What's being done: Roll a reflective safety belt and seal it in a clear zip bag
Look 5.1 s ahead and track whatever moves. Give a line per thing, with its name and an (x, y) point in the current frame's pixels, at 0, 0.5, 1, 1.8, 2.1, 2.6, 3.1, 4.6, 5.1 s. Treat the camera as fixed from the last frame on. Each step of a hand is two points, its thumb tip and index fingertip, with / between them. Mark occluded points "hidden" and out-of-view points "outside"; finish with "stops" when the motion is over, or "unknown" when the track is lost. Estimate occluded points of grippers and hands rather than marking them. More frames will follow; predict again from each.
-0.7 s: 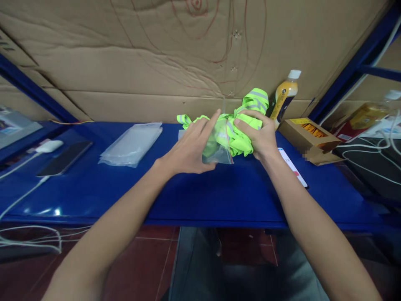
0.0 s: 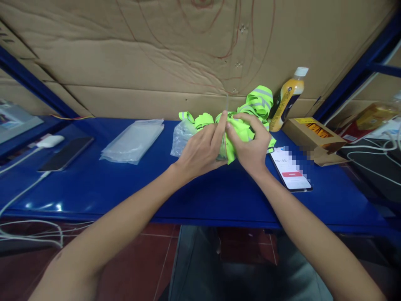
neon green reflective safety belt: (238, 135) (223, 137) (225, 138) (226, 136) (223, 140) (219, 144) (218, 140) (213, 150) (213, 150)
clear zip bag: (189, 139) (186, 140) (187, 136) (186, 140) (192, 142) (187, 141) (200, 139) (211, 143) (211, 145)
left hand: (226, 153)/(231, 113) (222, 156)/(218, 107) (223, 153)/(224, 112) (217, 152)/(220, 124) (226, 155)/(219, 125) (217, 150)/(221, 127) (223, 153)/(224, 113) (211, 118)/(213, 126) (214, 120)/(217, 129)
right hand: (227, 122)/(231, 120) (214, 149)/(219, 122) (211, 149)/(226, 131) (214, 143)/(227, 128) (213, 147)/(220, 131) (216, 147)/(213, 137) (215, 134)/(216, 126) (217, 128)/(219, 134) (225, 122)/(222, 123)

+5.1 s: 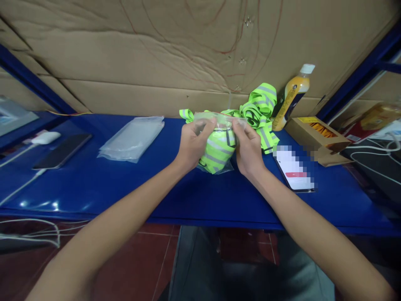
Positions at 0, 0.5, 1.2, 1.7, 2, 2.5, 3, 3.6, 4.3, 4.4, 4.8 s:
neon green reflective safety belt: (217, 148) (215, 146) (214, 147) (214, 149) (213, 151) (215, 154) (215, 158) (217, 160) (208, 146) (201, 140) (168, 134)
clear zip bag: (216, 143) (215, 141) (214, 142) (213, 144) (213, 146) (214, 150) (213, 153) (216, 156) (208, 138) (202, 131) (167, 126)
right hand: (230, 119)/(227, 121) (235, 118)/(228, 124) (237, 120)/(232, 127) (233, 122)/(232, 127) (230, 124)/(230, 124) (226, 127)/(228, 127) (223, 128)/(226, 128) (220, 132)/(225, 131) (230, 124)/(229, 127) (229, 125)/(228, 128) (221, 136)/(219, 139)

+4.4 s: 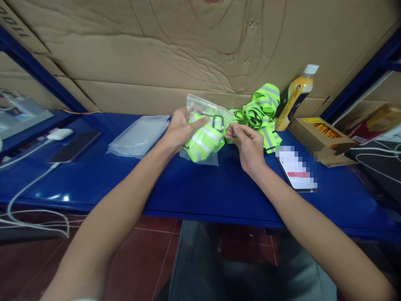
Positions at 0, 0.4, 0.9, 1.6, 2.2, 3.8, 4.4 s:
neon green reflective safety belt: (204, 138) (172, 133) (171, 130) (171, 126) stops
clear zip bag: (205, 130) (171, 125) stops
neon green reflective safety belt: (190, 110) (190, 110) (210, 130) (217, 139) (205, 101) (197, 124) (198, 124)
left hand: (213, 118)/(203, 114) (179, 114)/(161, 104) unknown
right hand: (231, 124)/(231, 127) (224, 134)/(222, 137) (211, 149)/(210, 137) (219, 151)/(230, 153) (229, 126)/(229, 126) (196, 126)/(212, 132) (206, 125)/(209, 117)

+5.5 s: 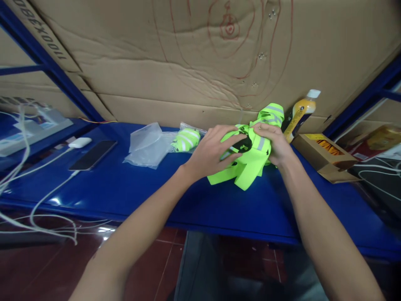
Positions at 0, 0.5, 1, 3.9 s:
neon green reflective safety belt: (246, 155) (241, 161) (239, 161) (218, 160)
left hand: (241, 156)/(246, 140) (230, 151)/(238, 138) (229, 152)/(232, 141) (179, 84)/(167, 85)
right hand: (249, 130)/(251, 133) (245, 137)/(242, 127) (236, 137)/(239, 133) (269, 109)/(272, 110)

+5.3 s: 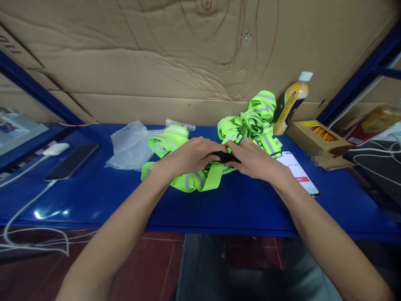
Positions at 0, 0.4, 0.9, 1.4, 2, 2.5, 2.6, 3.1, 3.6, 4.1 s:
neon green reflective safety belt: (200, 167) (201, 167) (200, 169) (207, 159) (209, 157) (212, 151) (213, 151) (218, 144) (220, 148) (221, 147)
left hand: (219, 157)/(227, 156) (218, 154)/(221, 156) (217, 150)/(220, 153) (214, 138)/(226, 129) (226, 135)/(222, 138) (216, 138)/(222, 134) (213, 137)/(222, 136) (223, 130)/(218, 132) (226, 143)/(225, 135) (225, 132)/(219, 145)
right hand: (230, 161)/(227, 154) (228, 158)/(224, 151) (219, 161)/(219, 147) (229, 148)/(230, 145) (246, 134)/(229, 128) (230, 141)/(231, 114) (231, 144)/(228, 124) (247, 130)/(233, 120) (230, 148)/(226, 134) (238, 137)/(221, 132)

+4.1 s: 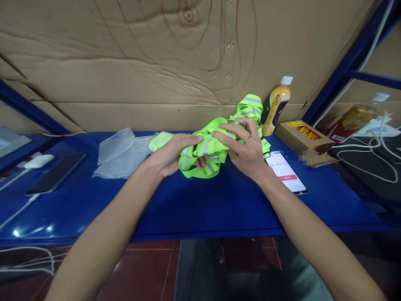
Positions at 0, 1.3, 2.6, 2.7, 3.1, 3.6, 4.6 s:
neon green reflective safety belt: (209, 150) (210, 140) (220, 158) (219, 156) (207, 155) stops
left hand: (210, 136)/(206, 149) (202, 138)/(198, 135) (222, 161)/(218, 145) (219, 155)/(218, 139) (197, 125)/(205, 144) (209, 164)/(208, 152) (211, 143)/(215, 153)
right hand: (225, 141)/(208, 136) (247, 122)/(251, 111) (221, 166)/(220, 158) (222, 161)/(219, 154) (226, 148)/(205, 143) (210, 165)/(207, 139) (226, 156)/(209, 145)

